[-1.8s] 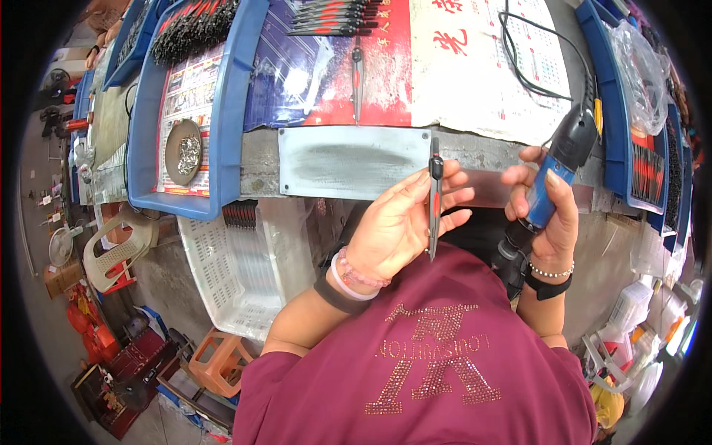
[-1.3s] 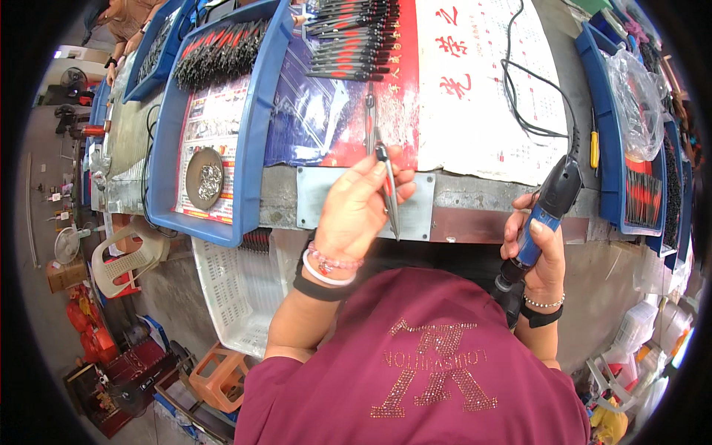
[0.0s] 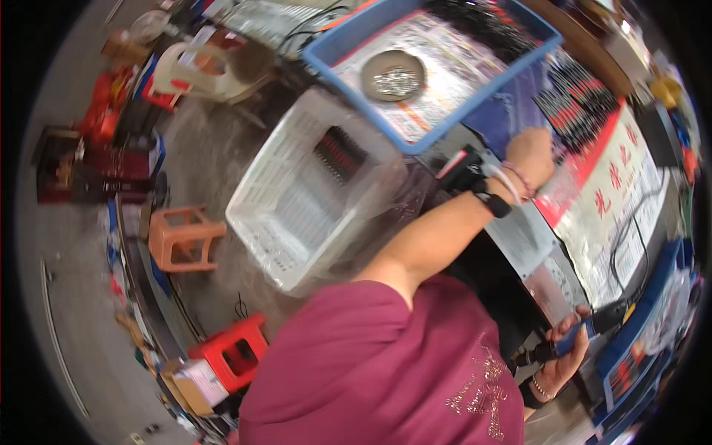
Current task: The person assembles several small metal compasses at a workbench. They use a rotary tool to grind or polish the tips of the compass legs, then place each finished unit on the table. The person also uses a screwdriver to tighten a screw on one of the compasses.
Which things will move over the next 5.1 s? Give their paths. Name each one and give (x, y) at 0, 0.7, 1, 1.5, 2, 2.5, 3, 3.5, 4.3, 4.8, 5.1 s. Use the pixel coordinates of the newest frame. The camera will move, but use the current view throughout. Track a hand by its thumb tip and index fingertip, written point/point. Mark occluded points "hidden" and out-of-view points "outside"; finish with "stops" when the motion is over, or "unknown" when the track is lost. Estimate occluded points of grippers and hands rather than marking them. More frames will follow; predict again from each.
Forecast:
blue and black electric screwdriver: (574, 337) (574, 329) (573, 334) (572, 330) (578, 332) (580, 349) (578, 346) (573, 349) (561, 342) (555, 334) (553, 328)
grey and red drawing compass: hidden hidden hidden hidden hidden hidden hidden (599, 84) (500, 307) (507, 305) (510, 305)
left hand: (551, 149)/(542, 151) (552, 153)/(551, 152) (558, 165)/(558, 159) outside (556, 316)/(579, 301) (570, 124)/(571, 123) (575, 105)/(579, 98) (605, 98)/(607, 89) (515, 295)/(510, 313) (517, 286)/(518, 309) (519, 285)/(519, 308)
right hand: (584, 328)/(582, 308) (581, 323)/(578, 301) (579, 327)/(578, 305) (571, 330)/(575, 305) (565, 336)/(567, 310) (571, 348)/(574, 325) (568, 345)/(571, 325) (564, 347)/(568, 327) (544, 337)/(554, 322) (536, 332)/(548, 314) (531, 329)/(542, 305)

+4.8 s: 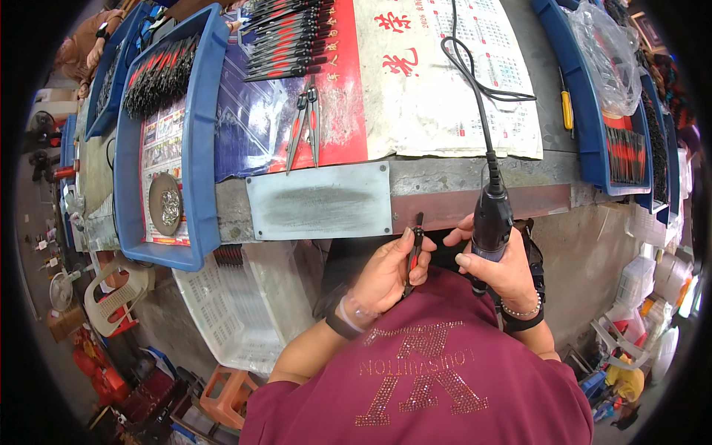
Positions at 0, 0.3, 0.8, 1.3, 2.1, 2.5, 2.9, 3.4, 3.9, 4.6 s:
blue and black electric screwdriver: (489, 236) (476, 237) (508, 238) (486, 306) (461, 294) (444, 293) (441, 282) (470, 287) (467, 279) (462, 280)
grey and red drawing compass: (414, 256) (415, 254) (421, 251) (426, 247) (429, 249) (432, 249) (435, 253) (429, 248) stops
left hand: (406, 231)/(430, 246) (406, 229)/(430, 245) (417, 236)/(440, 245) (431, 246)/(446, 241) (435, 249)/(449, 245) (437, 249)/(448, 246) stops
right hand: (460, 260)/(463, 224) (447, 268)/(444, 226) (465, 259)/(475, 214) (463, 360)/(514, 295) (446, 358)/(472, 288) (419, 353)/(454, 287) (419, 342)/(447, 272) (453, 356)/(494, 275) (450, 347)/(480, 269) (443, 338)/(471, 271)

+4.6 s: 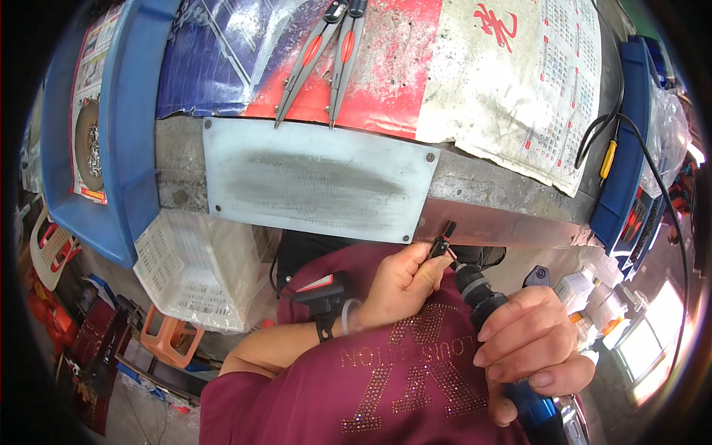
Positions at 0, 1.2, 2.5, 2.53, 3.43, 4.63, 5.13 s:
blue and black electric screwdriver: (520, 373) (507, 247) (563, 271) (565, 272) (474, 243) (518, 257) (525, 256)
grey and red drawing compass: (432, 257) (423, 320) (166, 151) (195, 125) (288, 68) (303, 50) (315, 52)
left hand: (442, 260)/(452, 259) (429, 268)/(446, 303) (260, 51)/(258, 24) (267, 48)/(264, 24) (236, 25)/(234, 25) (285, 33)/(278, 25) (292, 40)/(286, 32)
right hand: (482, 420)/(541, 381) (503, 253)/(469, 219) (552, 288)/(540, 230) (549, 289)/(538, 232) (458, 300)/(462, 236) (479, 279)/(485, 235) (486, 277)/(491, 232)

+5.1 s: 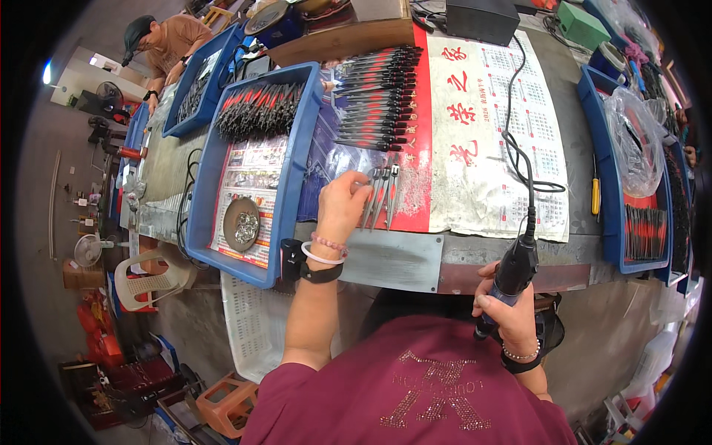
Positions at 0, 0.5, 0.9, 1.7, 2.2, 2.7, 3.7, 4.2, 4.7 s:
blue and black electric screwdriver: (508, 284) (511, 284) (515, 288) (509, 291) (504, 296) (527, 295) (512, 303) (514, 304) (518, 297)
grey and red drawing compass: (368, 146) (368, 146) (376, 146) (352, 123) (365, 183) (352, 237) (369, 247) (368, 234) (406, 238)
left hand: (367, 188)/(363, 183) (368, 165)/(365, 157) (387, 148)/(387, 141) (358, 130)/(358, 119) (373, 185)/(368, 173) (363, 214)/(363, 198) (384, 226)/(384, 223) (378, 211)/(379, 206) (418, 215)/(426, 205)
right hand: (478, 299)/(483, 275) (480, 301)/(485, 275) (484, 305)/(489, 279) (478, 307)/(484, 282) (474, 314)/(480, 288) (495, 309)/(504, 279) (481, 320)/(489, 290) (480, 321)/(489, 293) (484, 314)/(493, 284)

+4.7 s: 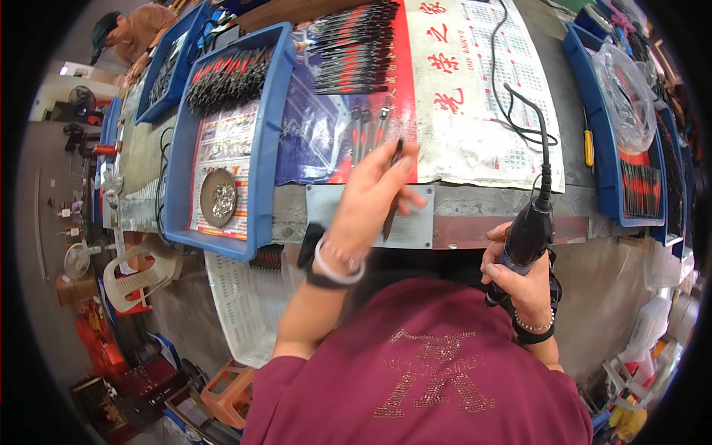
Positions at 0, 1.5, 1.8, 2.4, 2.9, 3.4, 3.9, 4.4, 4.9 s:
blue and black electric screwdriver: (522, 248) (498, 264) (499, 263) (510, 303) (491, 291) (489, 285) (479, 278) (471, 272) (481, 279)
grey and red drawing compass: (394, 191) (449, 272) (450, 268) (457, 263) (458, 265) (460, 266) (459, 267) (463, 273) (459, 267)
left hand: (405, 163)/(413, 154) (444, 247)/(465, 263) (451, 252)/(470, 264) (461, 263)/(475, 262) (463, 266)/(475, 263) (464, 267)/(476, 265) (464, 267)/(476, 264) (467, 273)/(474, 275) (464, 267)/(473, 269)
right hand: (487, 268)/(492, 236) (468, 286)/(471, 249) (472, 288)/(475, 250) (492, 361)/(537, 289) (473, 346)/(510, 279) (474, 339)/(507, 271) (465, 330)/(497, 259) (452, 315)/(487, 263) (462, 318)/(497, 261)

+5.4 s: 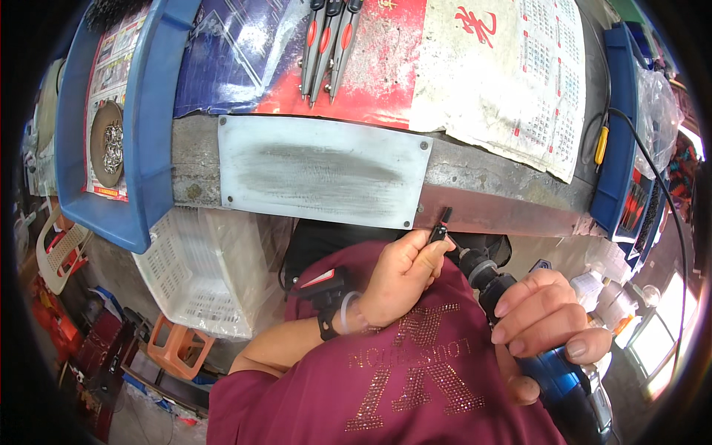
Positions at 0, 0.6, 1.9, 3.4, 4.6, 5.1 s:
blue and black electric screwdriver: (534, 350) (531, 338) (528, 248) (505, 230) (548, 251) (548, 255)
grey and red drawing compass: (433, 244) (434, 248) (436, 269) (424, 242) (292, 51) (291, 47)
left hand: (443, 244)/(454, 245) (442, 247)/(452, 250) (453, 279)/(449, 279) (426, 260)/(428, 238) (292, 22)/(281, 22) outside
right hand: (500, 401)/(579, 345) (497, 389)/(559, 332) (511, 288)/(474, 231) (500, 236)/(474, 201) (532, 268)/(521, 219) (531, 269)/(523, 224)

